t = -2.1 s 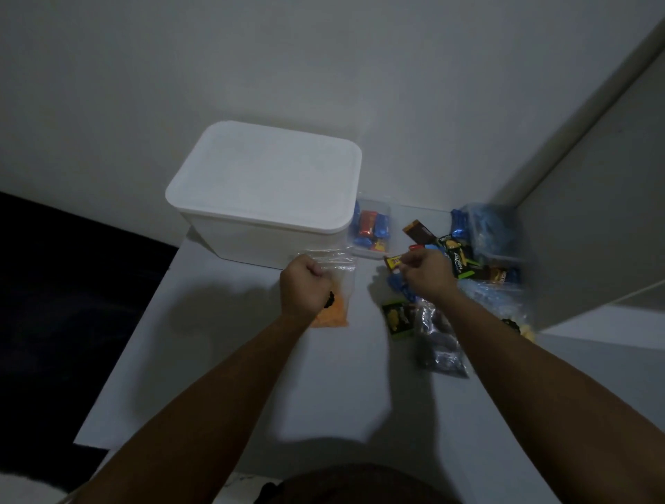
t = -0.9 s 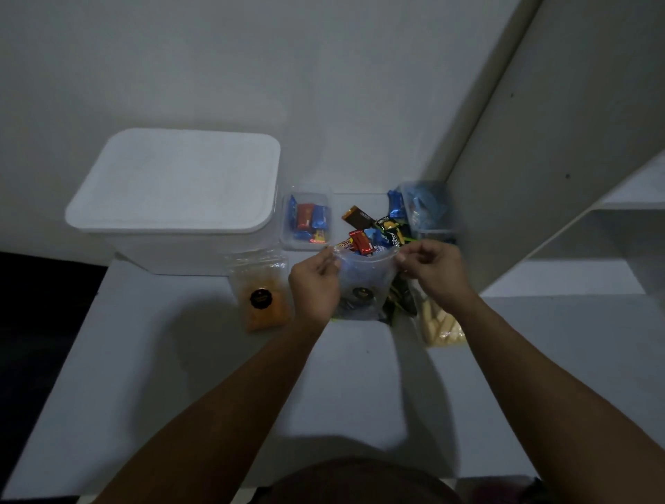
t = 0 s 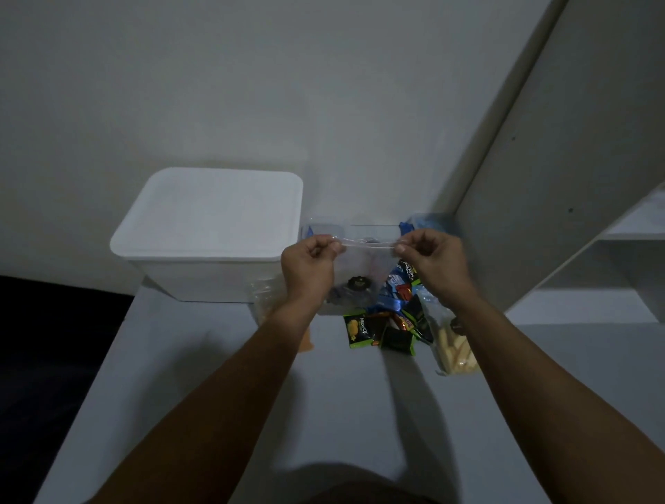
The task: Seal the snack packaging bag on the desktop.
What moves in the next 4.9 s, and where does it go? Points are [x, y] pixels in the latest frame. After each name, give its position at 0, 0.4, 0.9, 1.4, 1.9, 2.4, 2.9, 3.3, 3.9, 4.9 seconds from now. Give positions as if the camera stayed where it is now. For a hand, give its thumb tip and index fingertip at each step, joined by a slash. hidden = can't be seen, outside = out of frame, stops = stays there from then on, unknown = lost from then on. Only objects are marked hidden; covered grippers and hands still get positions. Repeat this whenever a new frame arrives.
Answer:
clear zip bag of dark snacks: [361, 273] [368, 270] [366, 263] [369, 263] [361, 259] [366, 266] [366, 269] [361, 260] [366, 266] [346, 301]
left hand: [339, 245]/[339, 241] [349, 241]/[348, 236] [356, 228]/[354, 223] [363, 227]/[360, 222] [361, 227]/[360, 223] [365, 227]/[365, 226] [356, 227]/[351, 226] [341, 226]/[334, 225] [351, 224]/[353, 236] [325, 268]/[325, 266]
right hand: [396, 247]/[398, 246] [399, 233]/[401, 235] [390, 226]/[392, 225] [386, 229]/[393, 210] [379, 232]/[381, 221] [374, 230]/[375, 230] [382, 231]/[382, 227] [387, 234]/[394, 231] [385, 239]/[389, 238] [363, 266]/[373, 267]

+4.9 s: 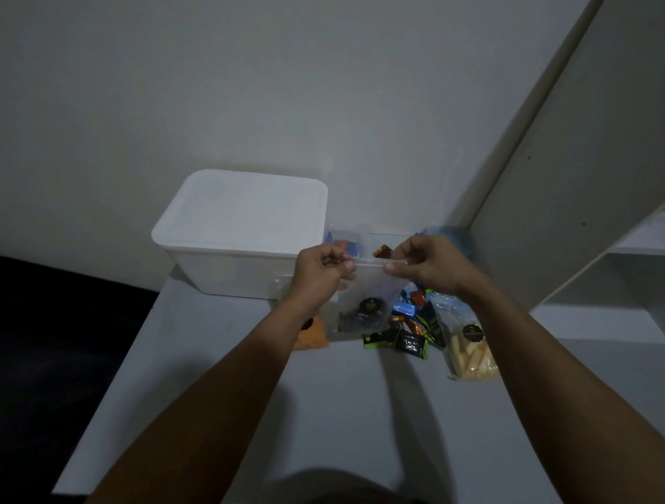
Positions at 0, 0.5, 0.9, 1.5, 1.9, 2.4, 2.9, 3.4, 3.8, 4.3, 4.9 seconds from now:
clear zip bag of dark snacks: [368, 297] [317, 322] [309, 327] [338, 336] stops
clear zip bag of yellow snack sticks: [468, 338] [468, 338] [468, 338] [468, 338] [468, 338] [492, 330] [483, 326] [472, 291] [464, 274] [443, 263] [441, 259]
left hand: [350, 264]/[351, 262] [298, 293]/[304, 291] [284, 300]/[289, 294] [360, 292]/[357, 281] [434, 318]/[427, 309] [465, 332]/[462, 323] [442, 301]/[450, 308] [433, 268]/[441, 264] [418, 242]/[415, 231] [397, 222]/[397, 220] [409, 218]/[409, 216]
right hand: [387, 264]/[395, 266] [348, 292]/[349, 289] [338, 286]/[337, 283] [397, 288]/[401, 283] [474, 305]/[476, 300] [477, 315]/[472, 309] [495, 290]/[486, 297] [480, 259]/[469, 260] [485, 240]/[480, 234] [463, 221]/[464, 223] [452, 215]/[457, 216]

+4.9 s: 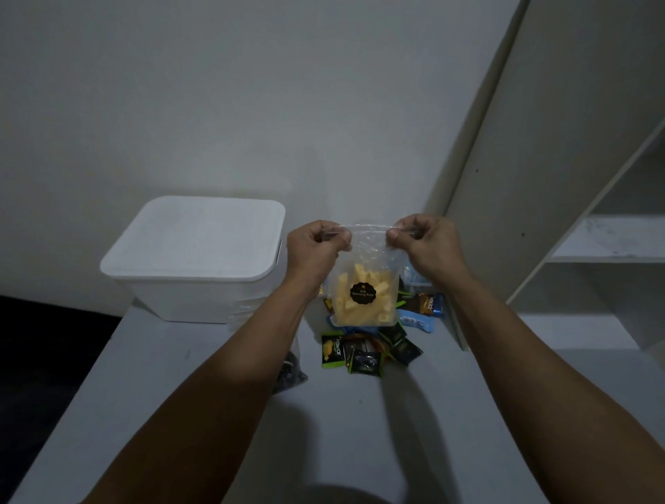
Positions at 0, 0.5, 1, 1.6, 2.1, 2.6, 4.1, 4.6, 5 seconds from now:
clear zip bag of yellow snack sticks: [365, 279] [366, 277] [366, 275] [360, 278] [358, 279] [359, 288] [356, 272] [347, 289] [342, 326]
left hand: [346, 237]/[346, 235] [352, 239]/[351, 236] [356, 236]/[353, 236] [355, 245]/[355, 241] [356, 240]/[360, 239] [359, 245]/[357, 243] [339, 224]/[332, 248] [344, 254]/[345, 257] [305, 291]/[310, 273]
right hand: [389, 232]/[392, 233] [386, 234]/[387, 230] [383, 238]/[388, 220] [376, 247]/[382, 236] [375, 249]/[378, 233] [374, 253]/[380, 238] [383, 249]/[387, 230] [369, 259]/[367, 261] [357, 284]/[356, 293]

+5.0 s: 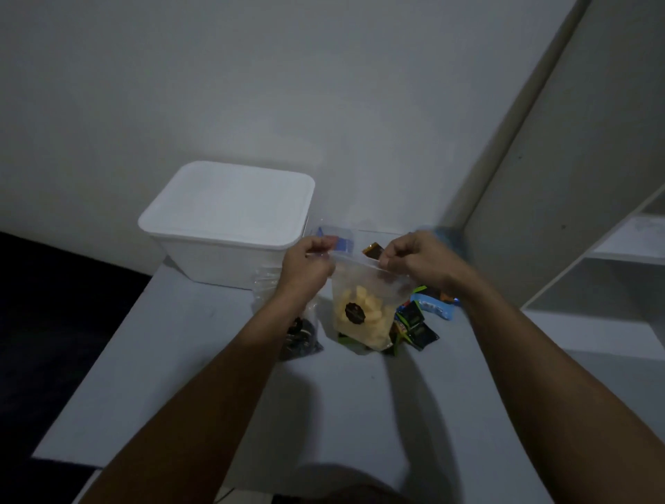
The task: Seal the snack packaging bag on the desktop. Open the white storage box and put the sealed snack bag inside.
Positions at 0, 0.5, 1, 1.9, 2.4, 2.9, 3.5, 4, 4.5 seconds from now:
clear zip bag of yellow snack sticks: [364, 301] [322, 344] [305, 344] stops
white storage box lid: [232, 204] [232, 204] [232, 204] [229, 203] [224, 191] [184, 190] [136, 332] [175, 358] [192, 360]
left hand: [331, 264]/[337, 247] [288, 325]/[291, 321] [247, 274]/[248, 274] [149, 226]/[151, 228] [138, 197]/[143, 198] [95, 186]/[94, 197] [58, 318]/[39, 348] [130, 359]/[103, 357] [218, 316]/[213, 298]
right hand: [383, 262]/[382, 271] [336, 302]/[333, 308] [315, 284]/[318, 287] [288, 229]/[299, 233] [285, 210]/[295, 214] [249, 223]/[262, 204] [199, 351]/[207, 349] [237, 387]/[236, 381] [261, 311]/[260, 299]

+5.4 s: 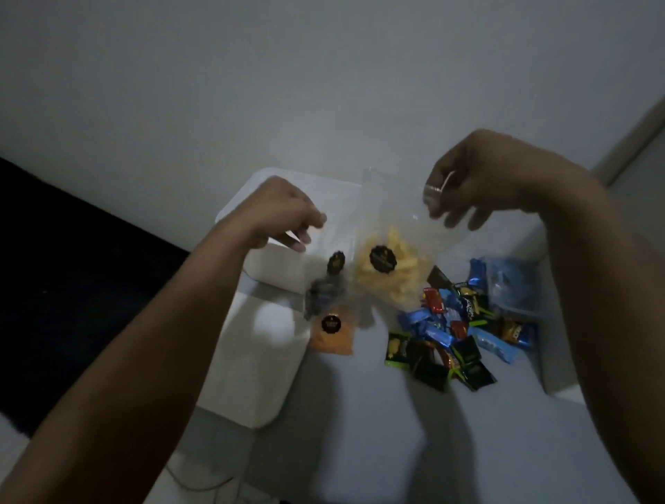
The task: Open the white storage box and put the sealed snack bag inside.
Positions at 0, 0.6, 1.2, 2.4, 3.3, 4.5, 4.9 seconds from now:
clear zip bag of dark snacks: [329, 265] [319, 212] [332, 228] [335, 236] stops
clear zip bag of yellow snack sticks: [395, 244] [338, 220] [355, 229] stops
clear zip bag of orange snacks: [331, 325] [331, 325] [331, 325] [388, 286] [341, 245] [335, 249] [344, 252]
clear zip bag of small tan snacks: hidden hidden hidden [321, 283] [320, 245] [329, 256] [329, 256]
left hand: [321, 222]/[318, 225] [314, 185]/[313, 187] [331, 198]/[328, 210] [323, 259]/[320, 259] [315, 230]/[313, 236] [273, 218]/[277, 218] [329, 237]/[333, 237]
right hand: [433, 208]/[428, 204] [349, 183]/[355, 188] [382, 201]/[384, 191] [406, 259]/[403, 261] [342, 233]/[343, 229] [329, 229]/[330, 232] [394, 256]/[395, 260]

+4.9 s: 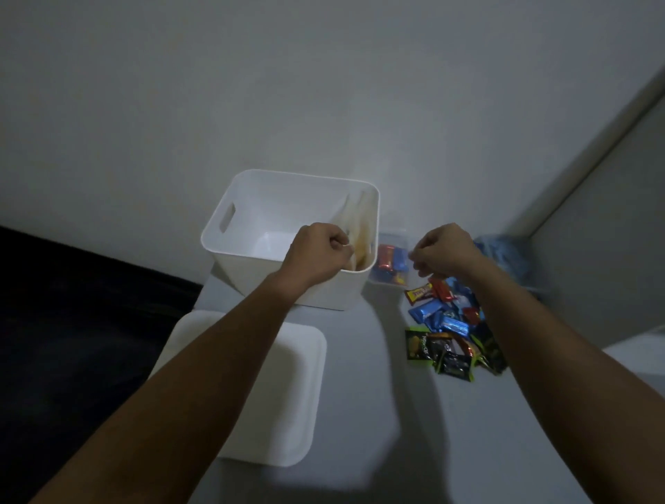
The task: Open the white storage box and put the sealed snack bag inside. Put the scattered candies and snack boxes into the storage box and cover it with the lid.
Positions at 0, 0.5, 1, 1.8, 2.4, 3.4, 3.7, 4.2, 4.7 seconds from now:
clear box of light blue packets: [506, 260] [506, 260] [513, 259] [406, 240] [407, 246] [370, 159] [294, 177] [275, 225] [276, 240]
clear box of red and blue packets: [391, 262] [391, 262] [391, 262] [391, 262] [391, 262] [365, 209] [293, 221] [272, 259] [276, 268]
left hand: [346, 247]/[349, 246] [461, 276]/[455, 271] [499, 273]/[493, 273] [402, 248]/[389, 239] [405, 257]/[378, 255] [354, 158]/[347, 169] [275, 177]/[270, 186] [251, 225]/[253, 227] [249, 222]/[248, 226]
right hand: [415, 257]/[417, 262] [521, 287]/[525, 288] [520, 276]/[537, 277] [441, 255]/[436, 261] [434, 267]/[430, 265] [405, 181]/[402, 186] [317, 196]/[322, 198] [288, 248]/[292, 245] [294, 265]/[290, 259]

